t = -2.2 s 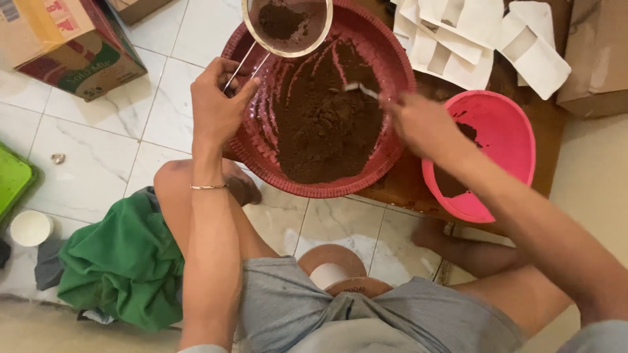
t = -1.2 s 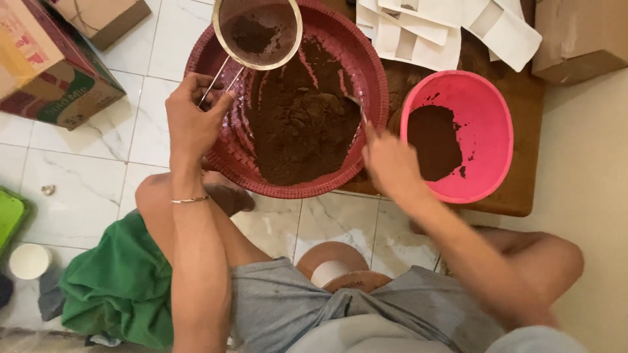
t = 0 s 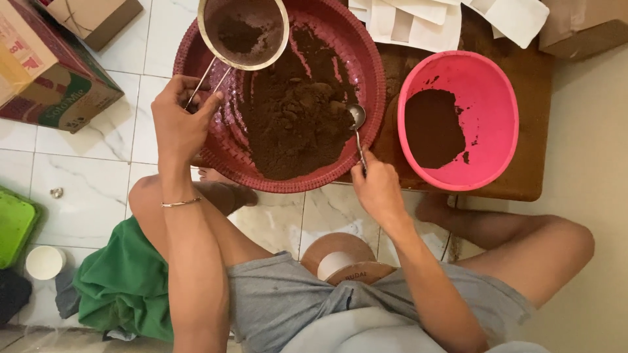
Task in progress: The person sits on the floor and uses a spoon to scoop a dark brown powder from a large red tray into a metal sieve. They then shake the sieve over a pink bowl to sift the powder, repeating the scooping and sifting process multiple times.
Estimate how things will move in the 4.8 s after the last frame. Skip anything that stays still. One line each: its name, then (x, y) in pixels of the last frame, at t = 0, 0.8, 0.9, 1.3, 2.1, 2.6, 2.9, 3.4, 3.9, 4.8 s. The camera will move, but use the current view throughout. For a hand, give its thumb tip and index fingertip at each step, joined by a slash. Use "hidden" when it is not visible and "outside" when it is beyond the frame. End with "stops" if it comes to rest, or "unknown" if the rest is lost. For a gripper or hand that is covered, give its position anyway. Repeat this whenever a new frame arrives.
metal mesh sieve with wire handle: (243, 30) (299, 52) (302, 51) (331, 58) (449, 95) (463, 103) (464, 102) (478, 111) (488, 93) (513, 99)
metal spoon: (359, 140) (340, 142) stops
left hand: (220, 96)/(208, 88) (256, 118)/(243, 103) (260, 117)/(247, 101) (288, 125)/(277, 108) (385, 141)/(380, 122) (401, 142)/(398, 118) (400, 141)/(397, 120) (413, 142)/(412, 115) (422, 124)/(422, 102) (444, 123)/(450, 102)
right hand: (357, 166)/(360, 152) (430, 202)/(410, 167) (436, 161)/(421, 131) (458, 124)/(441, 102) (490, 98)/(485, 59) (503, 92)/(485, 57) (513, 93)/(500, 61) (527, 89)/(518, 56) (541, 92)/(533, 65) (554, 87)/(549, 62)

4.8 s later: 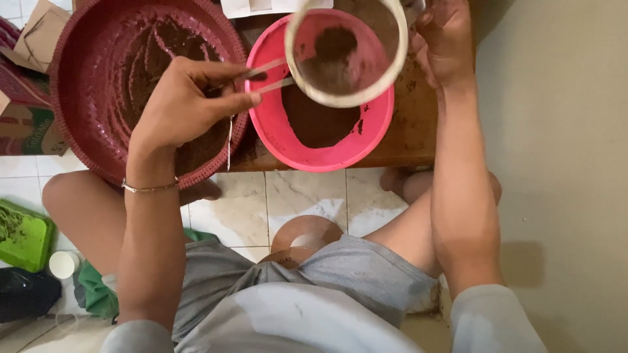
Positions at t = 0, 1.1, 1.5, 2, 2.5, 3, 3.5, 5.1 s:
metal mesh sieve with wire handle: (345, 48) (358, 41) (358, 42) (334, 44) (315, 79) (292, 74) (242, 22) hidden
left hand: (256, 101)/(261, 74) (265, 97)/(267, 67) (263, 96)/(267, 65) (250, 102)/(252, 71) (223, 126)/(227, 98) (212, 131)/(213, 104) (178, 110)/(166, 82) unknown
right hand: (421, 11)/outside (438, 15)/outside (439, 15)/outside (411, 17)/outside (376, 28)/outside (353, 47)/outside (362, 45)/outside (328, 144)/(307, 99)

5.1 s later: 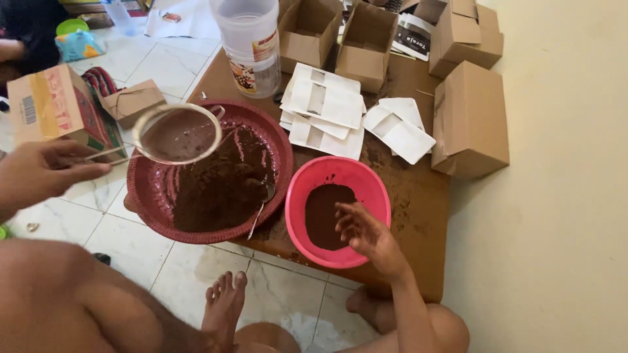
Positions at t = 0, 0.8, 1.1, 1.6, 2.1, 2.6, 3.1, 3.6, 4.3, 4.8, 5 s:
metal mesh sieve with wire handle: hidden (177, 166) (188, 140) (148, 164) (145, 155) (151, 150) (162, 151) (161, 149) (175, 149) stops
metal spoon: (261, 209) (261, 209) (261, 209) (258, 206) (256, 202) (254, 205) (255, 190) (249, 182) (201, 157) (206, 159) (200, 158)
right hand: (347, 242)/(338, 207) (211, 269)/(207, 220) (29, 200)/(40, 104) (225, 230)/(256, 197) (213, 215)/(254, 199) (214, 216)/(254, 205) (235, 203)/(250, 188) (239, 192)/(246, 180) (202, 181)/(196, 173) (205, 181)/(207, 174) (206, 184)/(201, 178)

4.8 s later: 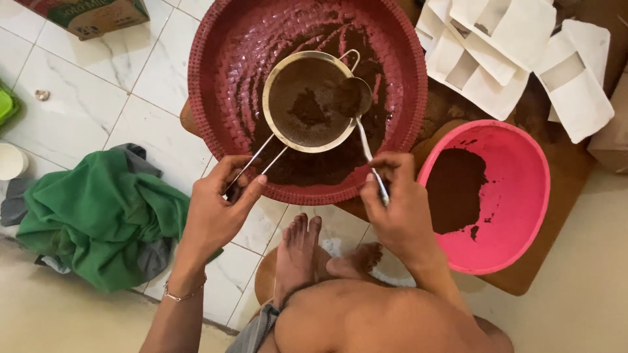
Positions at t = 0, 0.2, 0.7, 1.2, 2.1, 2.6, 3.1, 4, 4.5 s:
metal mesh sieve with wire handle: (311, 102) (313, 104) (315, 107) (316, 106) (317, 110) (305, 86) (437, 88) (531, 189) (535, 205)
metal spoon: (364, 135) (351, 126) (347, 128) (348, 130) (353, 126) (358, 178) (365, 193) stops
left hand: (262, 179)/(255, 163) (262, 180)/(257, 164) (265, 181)/(259, 165) (265, 181)/(261, 166) (266, 181)/(261, 166) (249, 180)/(242, 157) (312, 167)/(315, 131) (442, 179)/(457, 148) (450, 194)/(462, 168)
right hand: (369, 177)/(371, 165) (361, 174)/(355, 163) (359, 170)/(357, 168) (357, 170)/(357, 172) (365, 170)/(360, 167) (352, 204)/(360, 188) (413, 299)/(429, 273) (598, 231)/(622, 183) (589, 231)/(624, 184)

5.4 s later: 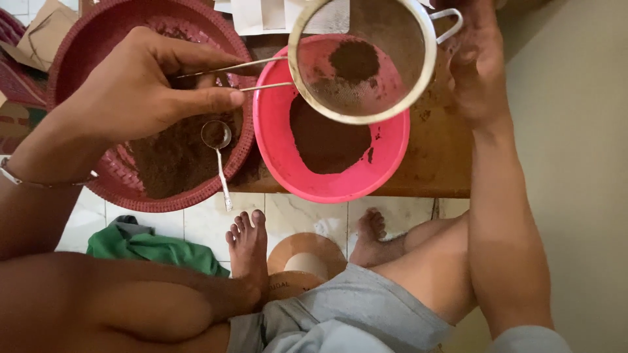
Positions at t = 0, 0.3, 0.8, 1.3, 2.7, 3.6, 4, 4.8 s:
metal mesh sieve with wire handle: (361, 53) (369, 64) (366, 65) (369, 54) (308, 56) (282, 62) (288, 74) (288, 95)
left hand: (232, 106)/(248, 78) (233, 107)/(250, 78) (242, 109)/(257, 75) (238, 100)/(253, 68) (186, 114)/(196, 83) (149, 125)/(160, 90) (154, 126)/(167, 92) (149, 131)/(164, 101)
right hand: (470, 57)/outside (471, 66)/outside (486, 64)/outside (488, 70)/outside (411, 73)/outside (381, 72)/outside (369, 62)/outside (372, 76)/(354, 1)

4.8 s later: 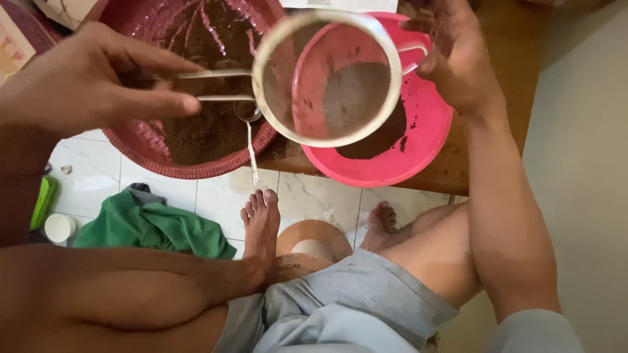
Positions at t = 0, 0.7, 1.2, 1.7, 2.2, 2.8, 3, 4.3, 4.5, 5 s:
metal mesh sieve with wire handle: (326, 78) (205, 12) (168, 55) (162, 70) (153, 71) (151, 61) (150, 61) (143, 30) (133, 24) (187, 15)
metal spoon: (250, 137) (250, 137) (254, 121) (227, 69) (247, 54) (272, 91) (257, 100) (269, 119) stops
left hand: (186, 102)/(202, 74) (119, 58)/(131, 37) (101, 108)/(108, 97) (105, 116)/(111, 104) (97, 117)/(101, 103) (94, 111)/(95, 95) (92, 109)/(93, 92) (90, 98)/(86, 76) (77, 86)/(80, 66) (112, 91)/(122, 76)
right hand: (421, 63)/outside (280, 182)/(285, 133) (264, 157)/(259, 150) (259, 130)/(251, 111) (272, 113)/(268, 96) (280, 125)/(281, 112) (269, 129)/(271, 119) (277, 158)/(288, 128) (277, 167)/(291, 129) (368, 74)/(347, 50)

